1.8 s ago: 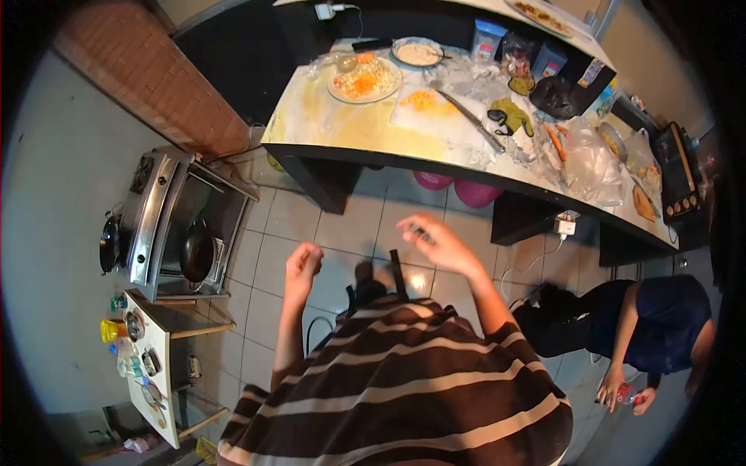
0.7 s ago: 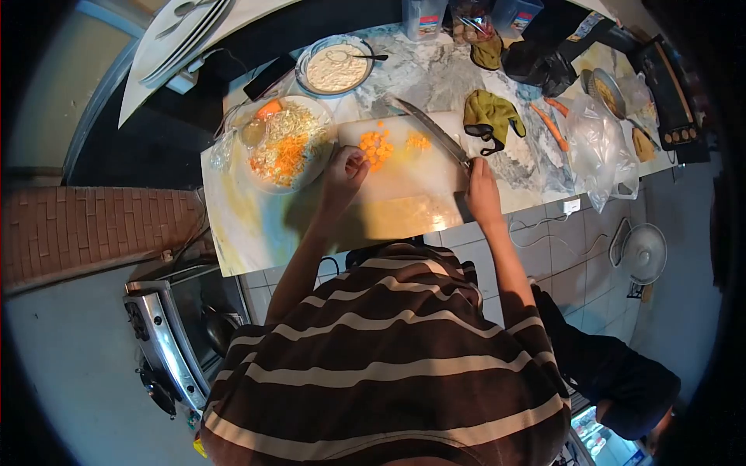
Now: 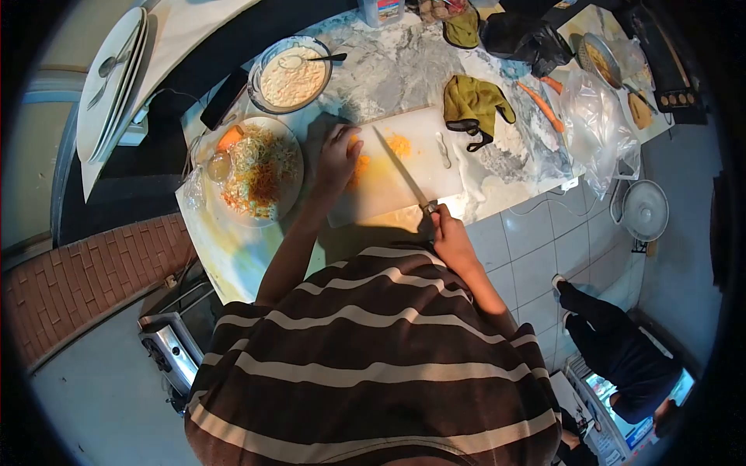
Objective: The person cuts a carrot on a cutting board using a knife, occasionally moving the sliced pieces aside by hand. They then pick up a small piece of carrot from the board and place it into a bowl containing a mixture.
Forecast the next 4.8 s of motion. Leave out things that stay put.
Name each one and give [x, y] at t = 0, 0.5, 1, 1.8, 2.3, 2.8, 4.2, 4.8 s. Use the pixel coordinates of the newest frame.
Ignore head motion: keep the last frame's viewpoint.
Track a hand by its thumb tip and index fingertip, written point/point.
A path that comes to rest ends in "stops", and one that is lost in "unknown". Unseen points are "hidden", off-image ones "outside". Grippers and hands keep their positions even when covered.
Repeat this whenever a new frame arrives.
long kitchen knife: [409, 181] [408, 182] [416, 187] [397, 183] [389, 176] [387, 180] [385, 172] [396, 176]
small carrot chunks: [358, 165] [358, 165] [358, 165] [354, 157] [351, 151] [349, 153] hidden [348, 151]
left hand: [359, 140]/[358, 128] [358, 134]/[359, 122] [355, 135]/[353, 124] [370, 166]/[367, 151] [376, 176]/[375, 153] [377, 178]/[376, 155] unknown
right hand: [434, 214]/[435, 211] [431, 209]/[431, 210] [438, 217]/[437, 218] [418, 218]/[422, 221] [412, 213]/[420, 217] [414, 213]/[423, 217] [412, 211]/[423, 213] [418, 202]/[422, 203]

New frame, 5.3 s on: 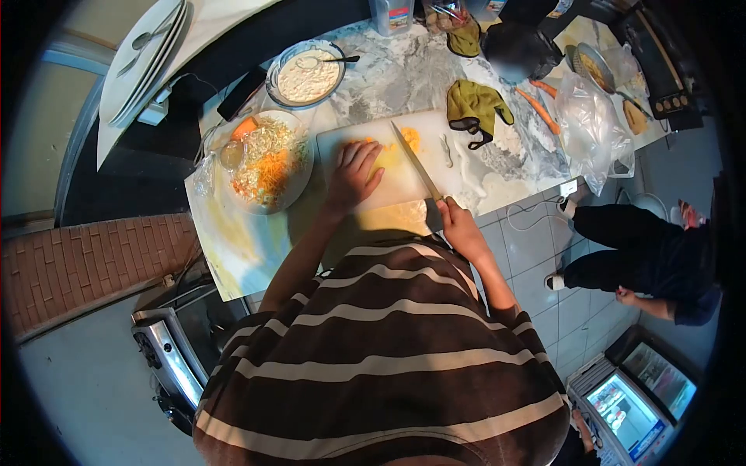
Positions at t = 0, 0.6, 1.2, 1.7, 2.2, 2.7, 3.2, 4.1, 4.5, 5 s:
left hand: [380, 168]/[379, 143] [388, 147]/[393, 122] [375, 131]/[378, 117] [384, 161]/[383, 144] [388, 163]/[387, 145] unknown
right hand: [439, 198]/[442, 203] [432, 192]/[432, 201] [430, 198]/[432, 205] [428, 201]/[433, 210] [427, 206]/[434, 214] [429, 206]/[438, 213] [427, 207]/[437, 214] [430, 212]/[443, 215] [435, 201]/[437, 215] [434, 203]/[432, 227]

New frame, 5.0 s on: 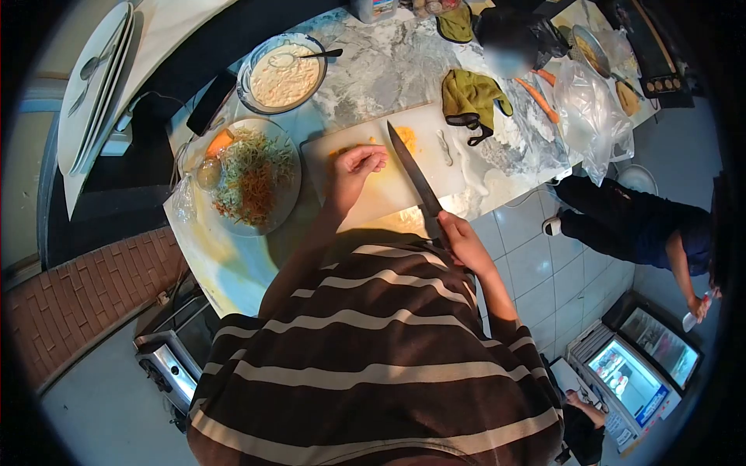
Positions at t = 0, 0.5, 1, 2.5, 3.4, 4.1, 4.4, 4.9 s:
left hand: [378, 155]/[380, 147] [386, 157]/[386, 150] [378, 163]/[382, 149] [385, 173]/[385, 153] stops
right hand: [439, 212]/[437, 235] [438, 210]/[435, 215] [437, 211]/[439, 219] [435, 213]/[446, 217] [435, 213]/[442, 216] [434, 216]/[445, 219] [432, 215]/[444, 218] [433, 215]/[439, 207]

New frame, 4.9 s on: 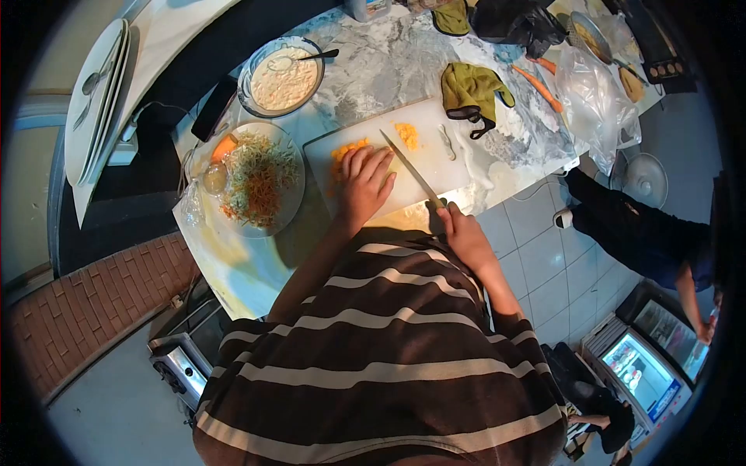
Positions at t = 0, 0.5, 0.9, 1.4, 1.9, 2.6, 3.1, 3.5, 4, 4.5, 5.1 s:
small carrot chunks: [346, 150] [350, 149] [362, 148] [356, 150] [350, 152] [346, 153] stops
left hand: [392, 172]/[393, 151] [386, 169]/[382, 150] [371, 150]/[366, 135] [382, 155]/[379, 151] [384, 177]/[385, 163] [394, 173]/[390, 152] [393, 172]/[390, 151] unknown

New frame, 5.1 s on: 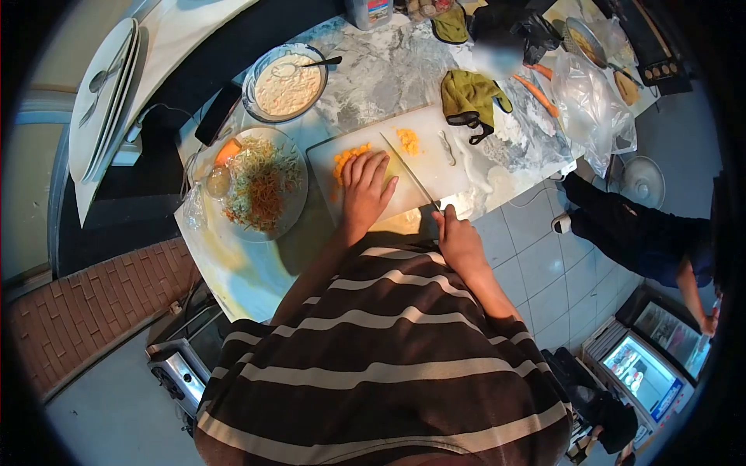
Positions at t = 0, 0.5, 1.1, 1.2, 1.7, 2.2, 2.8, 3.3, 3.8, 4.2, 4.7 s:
small carrot chunks: [347, 157] [346, 157] [360, 154] [362, 151] [366, 151] [357, 151] [347, 155] stops
left hand: [394, 177]/[387, 155] [395, 177]/[389, 158] [367, 153]/[363, 132] [368, 150]/[365, 128] [374, 148]/[372, 129] [388, 165]/[387, 153] stops
right hand: [435, 212]/[448, 215] [435, 213]/[444, 217] [443, 207]/[454, 213] [441, 207]/[451, 212] [435, 210]/[444, 214] [434, 207]/[444, 213] [432, 207]/[440, 211] [432, 205]/[441, 209] [431, 204]/[443, 205] [431, 202]/[444, 199] [433, 207]/[442, 209]

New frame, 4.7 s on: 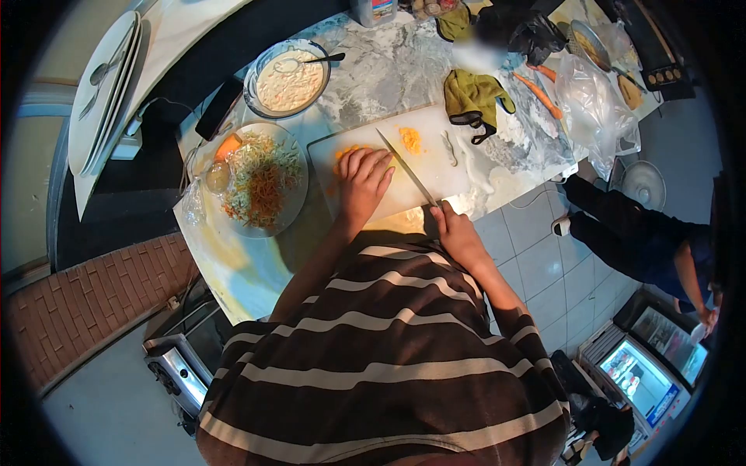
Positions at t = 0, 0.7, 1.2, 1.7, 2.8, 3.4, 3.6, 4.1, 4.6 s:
long kitchen knife: [415, 178] [416, 177] [414, 179] [412, 181] [426, 186] [442, 188] [442, 186] [441, 182] [439, 178]
left hand: [392, 168]/[389, 154] [389, 169]/[388, 154] [391, 168]/[389, 155] [391, 167]/[388, 155] [394, 152]/[390, 135] [390, 145]/[387, 140] [384, 148]/[384, 143] [385, 155]/[389, 150] [392, 135]/[400, 128]
right hand: [434, 206]/[443, 209] [437, 204]/[446, 208] [432, 209]/[443, 213] [429, 210]/[441, 211] [451, 219]/[438, 226] [461, 220]/[454, 240] [461, 219]/[454, 238] [461, 215]/[446, 224] [456, 209]/[444, 225]

